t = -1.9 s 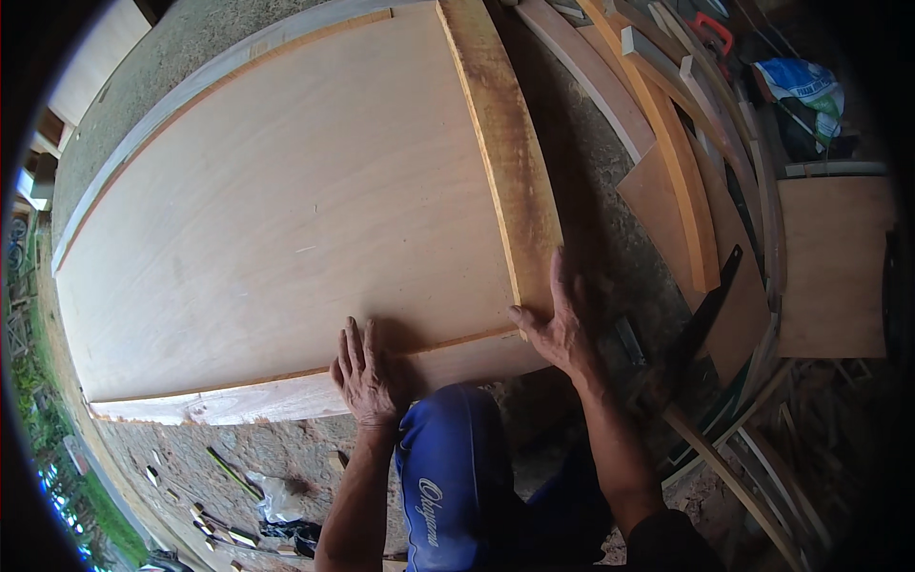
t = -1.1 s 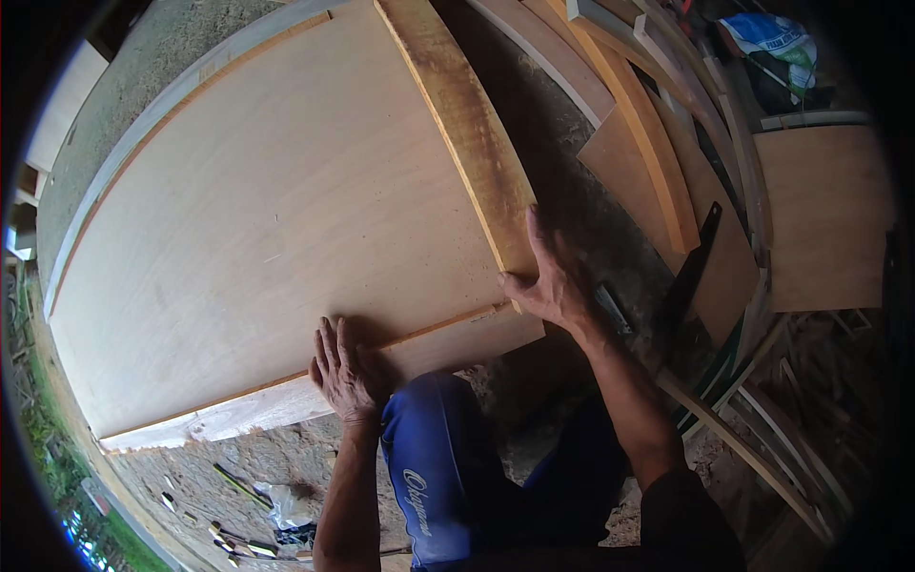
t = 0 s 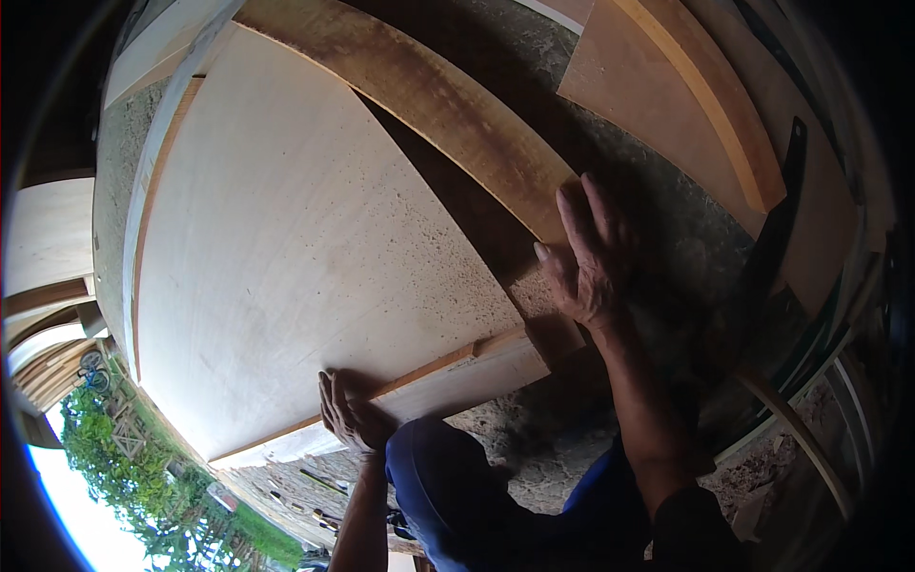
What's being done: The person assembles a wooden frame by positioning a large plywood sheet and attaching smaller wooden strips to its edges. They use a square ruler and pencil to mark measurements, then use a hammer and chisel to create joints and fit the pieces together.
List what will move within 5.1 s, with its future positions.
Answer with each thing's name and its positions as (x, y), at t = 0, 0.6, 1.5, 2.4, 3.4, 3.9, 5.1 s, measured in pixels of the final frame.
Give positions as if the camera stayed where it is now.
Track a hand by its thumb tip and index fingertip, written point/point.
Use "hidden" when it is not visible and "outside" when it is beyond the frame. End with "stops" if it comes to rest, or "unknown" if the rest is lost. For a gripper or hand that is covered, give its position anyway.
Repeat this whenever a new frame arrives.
thick yellow-brown wooden plank: (422, 93) (421, 73) stops
hammer with green handle: (323, 482) (323, 482) (323, 482) (336, 459) (471, 526) (704, 401) hidden
right hand: (544, 248)/(565, 189) (543, 246)/(551, 192) (494, 264)/(491, 216) (662, 354)/(678, 325) (506, 515)/(494, 508) (695, 412)/(706, 397) (572, 571)/(580, 544)

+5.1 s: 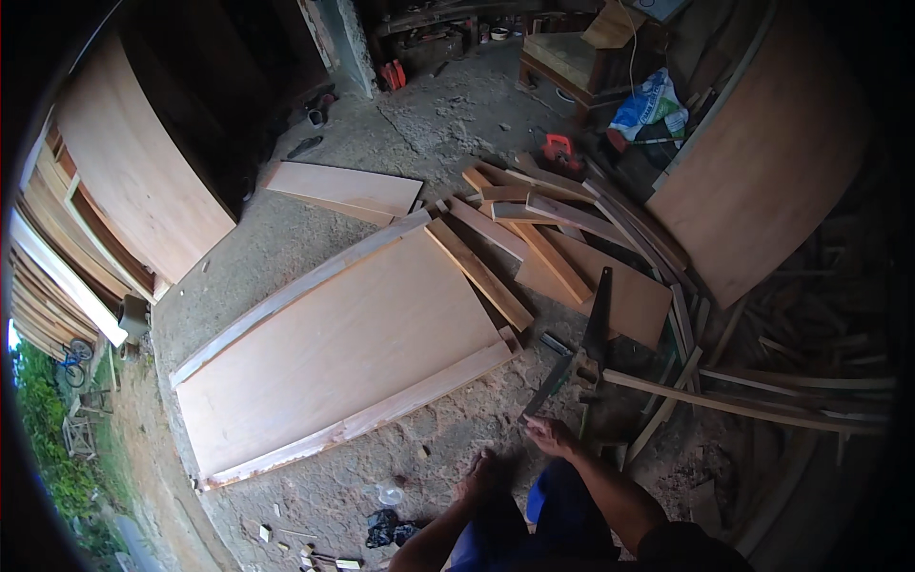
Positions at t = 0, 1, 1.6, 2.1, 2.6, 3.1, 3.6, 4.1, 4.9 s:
chisel with wooden handle: hidden hidden (422, 67) (422, 67) (422, 67) (422, 67) (422, 67) (422, 67) (455, 61)
left hand: (500, 469)/(492, 457) (433, 421)/(435, 423) (440, 320)/(443, 327) (376, 164)/(377, 179) (393, 137)/(389, 146) (403, 83)/(398, 85) (399, 60)/(400, 63) (393, 51)/(391, 54) (405, 50)/(405, 56)
right hand: (527, 430)/(526, 418) (620, 299)/(615, 296) (596, 256)/(594, 260) (526, 150)/(526, 161) (493, 128)/(492, 133) (452, 81)/(452, 84) (422, 77)/(424, 83) (412, 87)/(416, 87) (444, 65)/(457, 70)

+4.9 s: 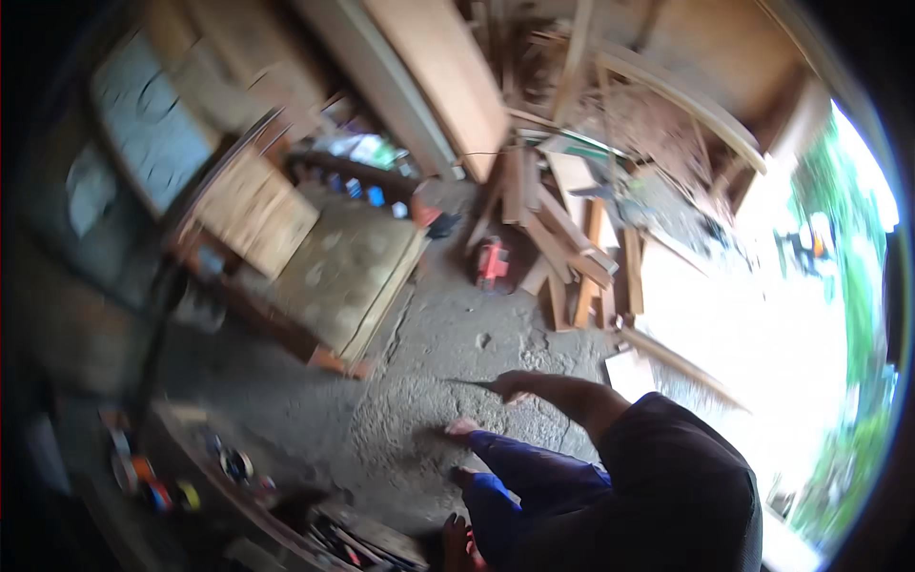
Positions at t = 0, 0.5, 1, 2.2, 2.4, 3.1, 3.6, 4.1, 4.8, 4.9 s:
chisel with wooden handle: (482, 385) (586, 389) (664, 387) (672, 276) (680, 268) (662, 231) (650, 204) (639, 212) (627, 222) (626, 221)
left hand: (452, 517)/(452, 514) (447, 462)/(447, 463) (509, 375)/(502, 381) (594, 182)/(587, 188) (610, 170)/(605, 177) (661, 145)/(659, 148) (706, 197)/(702, 202) (688, 238)/(686, 244) (666, 273)/(670, 282) (666, 273)/(670, 282)
right hand: (487, 404)/(466, 392) (611, 456)/(610, 453) (653, 397)/(656, 402) (669, 273)/(666, 281) (677, 265)/(674, 271) (663, 217)/(660, 219) (656, 197)/(649, 201) (644, 200)/(640, 209) (633, 206)/(630, 216) (633, 206)/(630, 216)

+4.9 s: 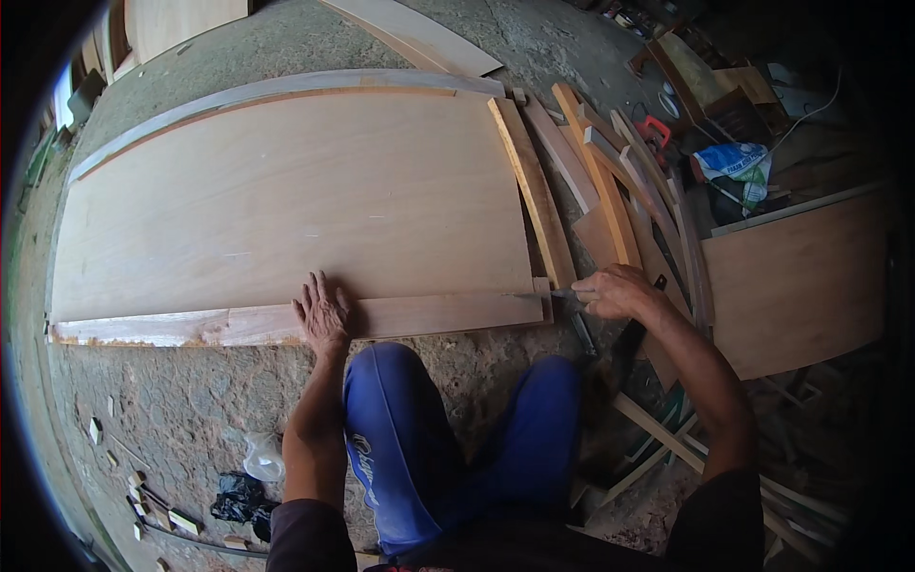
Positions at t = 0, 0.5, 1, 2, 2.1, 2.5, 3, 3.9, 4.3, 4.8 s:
chisel with wooden handle: (562, 293) (555, 285) (552, 297) (552, 272) (554, 270) (553, 271) (550, 275) (561, 323) (552, 265) (536, 264)
left hand: (339, 290)/(318, 272) (339, 298)/(320, 278) (336, 296)/(319, 275) (508, 281)/(506, 235) (560, 285)/(562, 244) (574, 284)/(579, 259) (567, 286)/(578, 263) (573, 347)/(580, 330) (565, 276)/(565, 269) (554, 277)/(554, 269)
right hand: (596, 309)/(579, 286) (585, 286)/(573, 279) (584, 317)/(577, 307) (529, 216)/(533, 197) (528, 210)/(529, 191) (568, 186)/(569, 163) (581, 182)/(575, 175) (596, 325)/(593, 303) (633, 250)/(622, 229) (587, 402)/(593, 401)

